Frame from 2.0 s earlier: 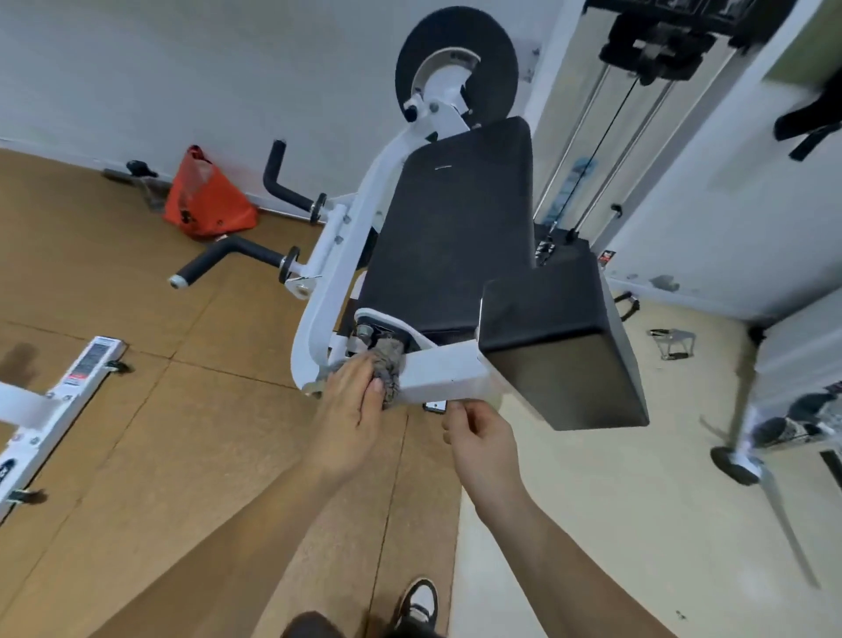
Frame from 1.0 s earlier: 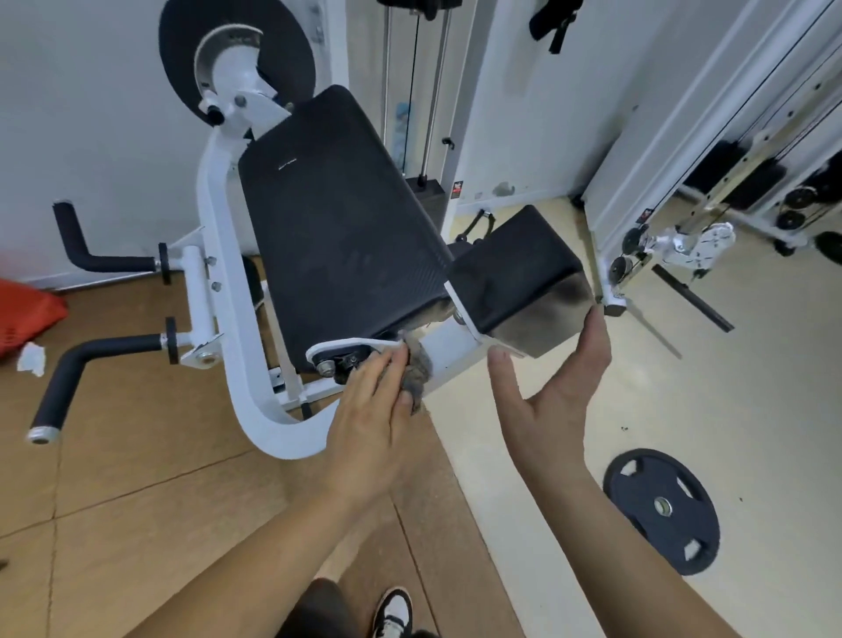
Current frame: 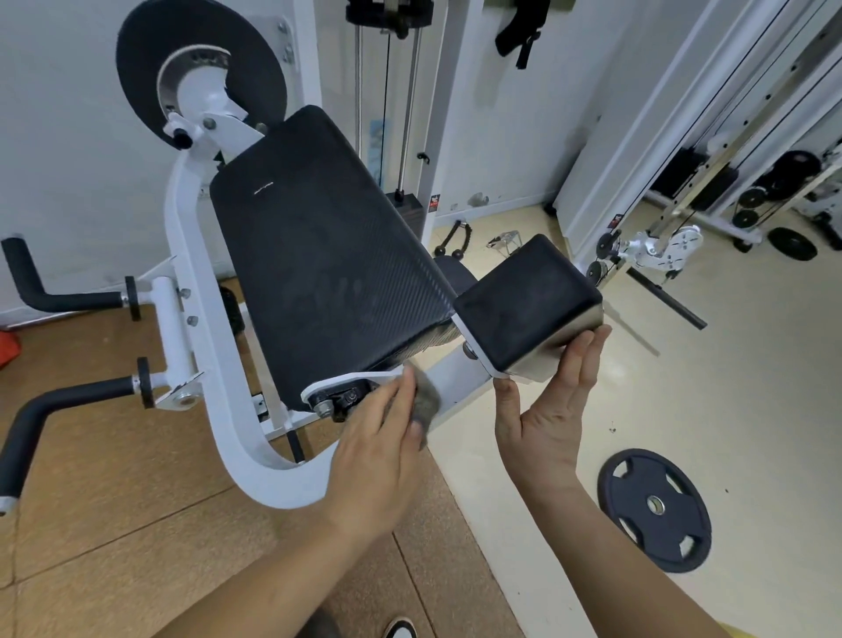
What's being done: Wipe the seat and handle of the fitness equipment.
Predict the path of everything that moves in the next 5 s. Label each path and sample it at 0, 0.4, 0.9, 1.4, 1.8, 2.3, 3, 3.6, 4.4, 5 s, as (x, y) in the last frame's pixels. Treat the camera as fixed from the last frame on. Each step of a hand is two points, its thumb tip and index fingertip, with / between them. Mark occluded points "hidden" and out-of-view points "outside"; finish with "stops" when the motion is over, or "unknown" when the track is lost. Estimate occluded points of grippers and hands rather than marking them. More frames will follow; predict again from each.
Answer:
gray cleaning cloth: (422, 399) (412, 407) (430, 392) (424, 422) (495, 456) (436, 434) (480, 394) (452, 415) (441, 431) (303, 469)
left hand: (411, 421)/(407, 366) (409, 422)/(406, 374) (444, 415)/(433, 362) (439, 455)/(436, 403) (447, 487)/(458, 426) (392, 445)/(391, 403) (355, 458)/(360, 426) (355, 459)/(360, 427) (359, 459)/(364, 426) (277, 474)/(264, 425)
right hand: (507, 372)/(583, 332) (508, 375)/(581, 337) (508, 378)/(580, 340) (488, 423)/(481, 411) (535, 427)/(515, 439) (436, 423)/(440, 420) (459, 387)/(493, 387) (417, 415)/(436, 421) (410, 421)/(432, 423) (330, 402)/(333, 403)

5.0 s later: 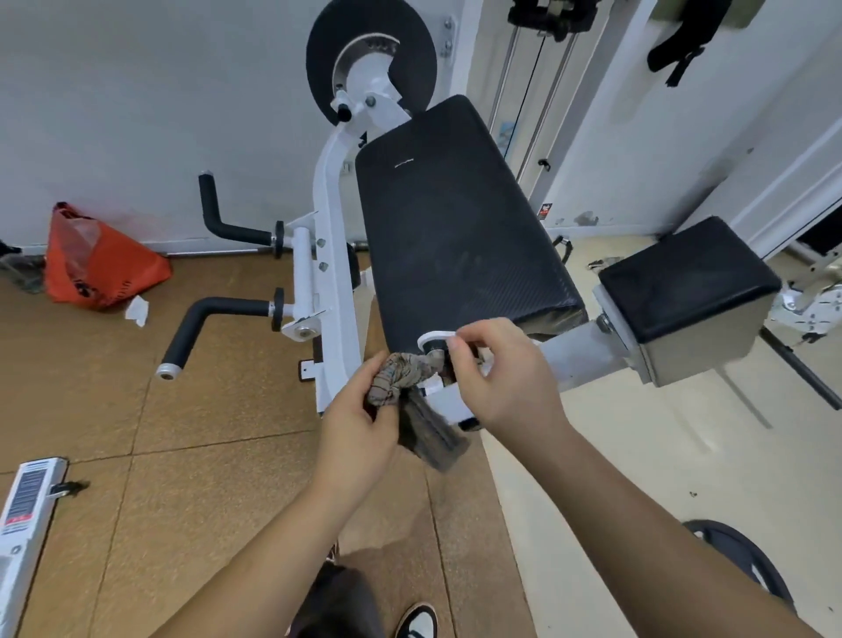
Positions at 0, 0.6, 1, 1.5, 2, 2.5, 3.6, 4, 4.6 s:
gray cleaning cloth: (412, 399) (379, 398) (379, 394) (396, 395) (419, 396) (370, 402) (343, 352) (340, 345) (363, 378)
left hand: (389, 397)/(388, 351) (382, 407)/(386, 411) (393, 409)/(395, 384) (420, 416)/(408, 374) (442, 441)/(441, 390) (389, 438)/(368, 393) (358, 383)/(335, 356) (357, 374)/(336, 345) (358, 392)/(371, 379)
right hand: (458, 339)/(457, 343) (429, 318)/(434, 327) (415, 337)/(435, 345) (414, 334)/(434, 342) (412, 332)/(430, 339) (416, 331)/(430, 342) (391, 328)/(392, 276) stops

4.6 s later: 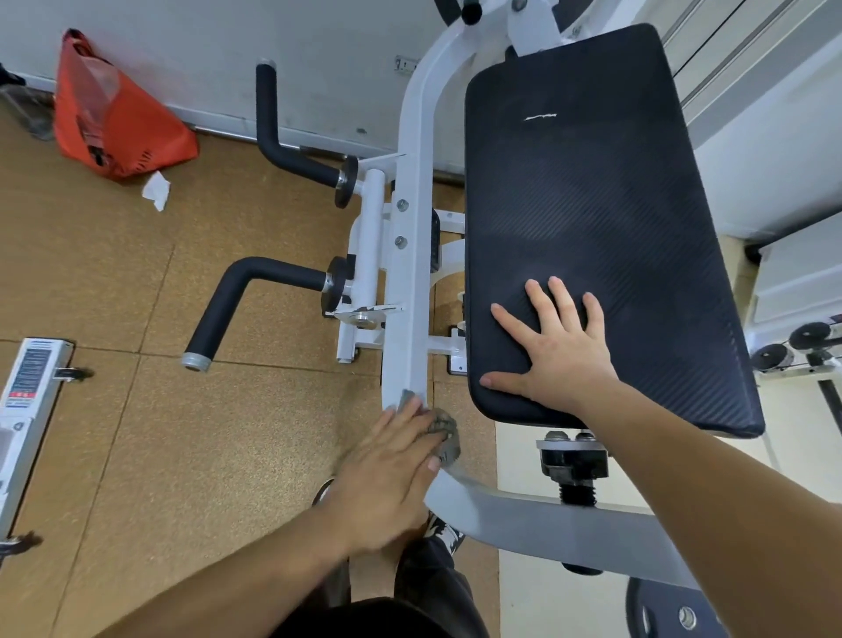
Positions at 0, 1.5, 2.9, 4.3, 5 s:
gray cleaning cloth: (435, 433) (418, 386) (411, 415) (449, 468) (416, 388)
left hand: (430, 459)/(443, 430) (401, 421)/(395, 374) (393, 418)/(390, 413) (485, 459)/(397, 410) (435, 399)/(398, 353)
right hand: (481, 372)/(498, 297) (479, 371)/(498, 297) (505, 356)/(509, 350) (495, 364)/(504, 358) (462, 310)/(473, 265)

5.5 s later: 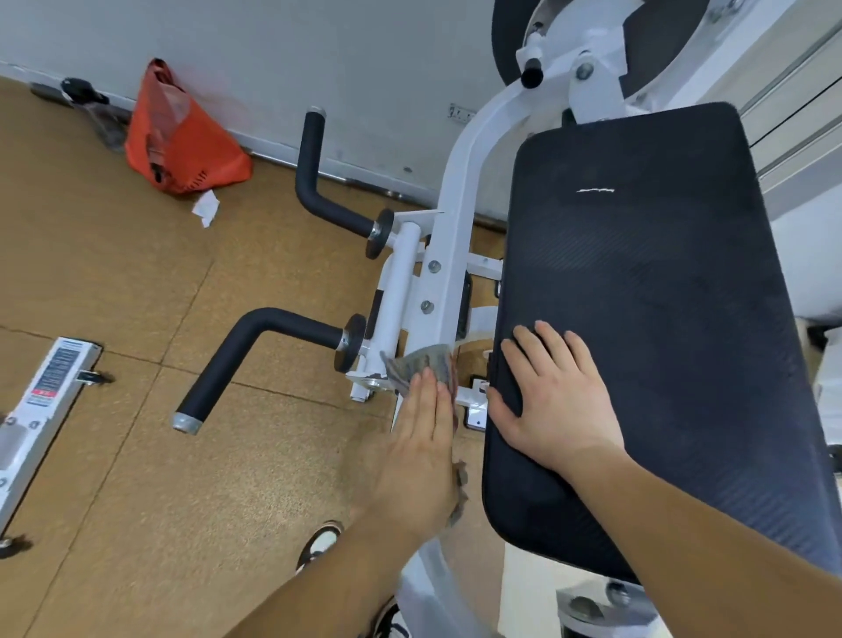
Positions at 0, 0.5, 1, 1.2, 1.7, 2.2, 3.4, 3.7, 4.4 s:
gray cleaning cloth: (429, 381) (427, 368) (439, 349) (444, 357) (463, 239) (466, 246) (457, 278) (467, 268) (444, 295)
left hand: (439, 453)/(433, 382) (453, 399)/(422, 344) (447, 383)/(441, 325) (427, 366)/(443, 314) (461, 275)/(471, 249) (468, 273)/(474, 265) (439, 322)/(465, 286) (444, 290)/(463, 269) (414, 309)/(434, 290)
right hand: (493, 389)/(514, 348) (494, 390)/(514, 349) (496, 390)/(517, 350) (508, 330)/(518, 337) (525, 268)/(545, 251) (522, 269)/(545, 252) (515, 266)/(548, 236) stops

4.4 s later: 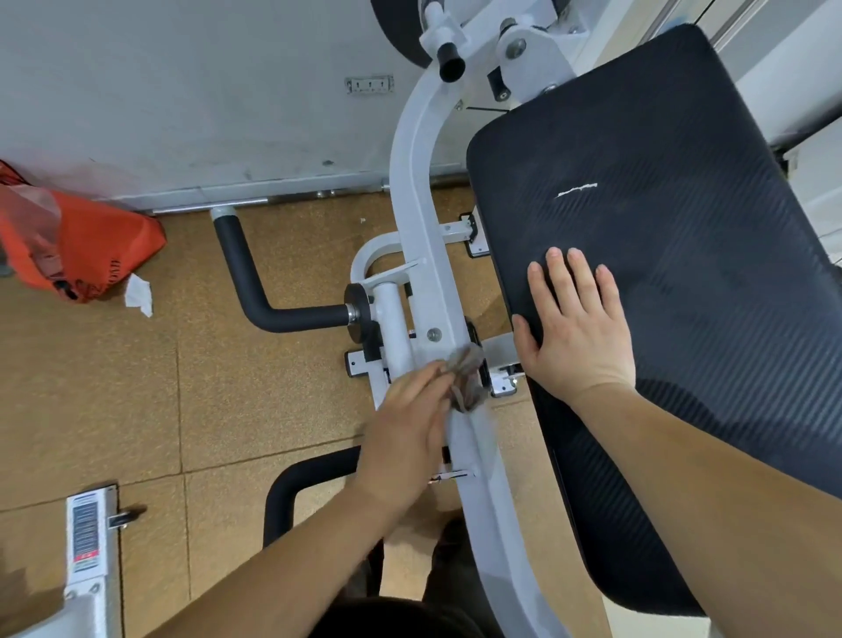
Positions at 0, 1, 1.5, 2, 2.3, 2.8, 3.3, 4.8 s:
gray cleaning cloth: (463, 376) (403, 354) (392, 329) (425, 286) (429, 279) (438, 291) (459, 319) (370, 305)
left hand: (439, 406)/(450, 375) (399, 415)/(396, 354) (401, 382)/(411, 326) (435, 320)/(427, 283) (420, 299)/(418, 278) (437, 306)/(439, 291) (442, 326)/(454, 309) (293, 327)/(290, 320)
right hand: (523, 315)/(545, 262) (520, 315)/(544, 261) (520, 315)/(542, 261) (521, 314)/(544, 262) (522, 315)/(545, 262) (522, 316)/(545, 264) (521, 315)/(543, 264) (370, 316)/(384, 301)

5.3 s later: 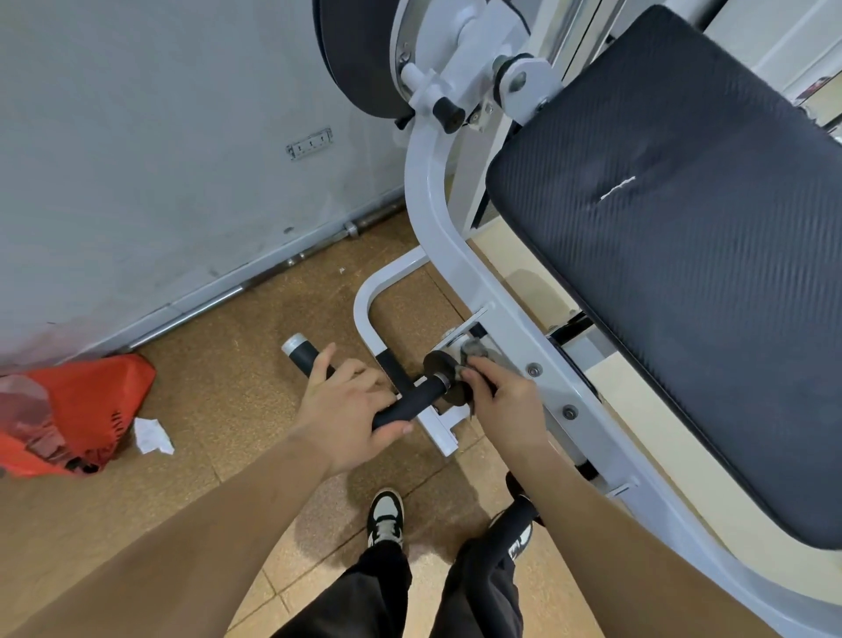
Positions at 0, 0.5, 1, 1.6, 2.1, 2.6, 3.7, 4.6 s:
gray cleaning cloth: (470, 364) (473, 379) (476, 393) (480, 408) (519, 431) (492, 435) (517, 433) (480, 373)
left hand: (411, 421)/(393, 410) (411, 420)/(396, 408) (412, 419)/(395, 409) (406, 419)/(378, 413) stops
right hand: (472, 371)/(465, 365) (475, 361)/(466, 366) (485, 400)/(477, 378) (495, 417)/(486, 397) (539, 428)/(530, 423) (515, 453)/(507, 454) (528, 450)/(527, 433) (492, 379)/(494, 359)

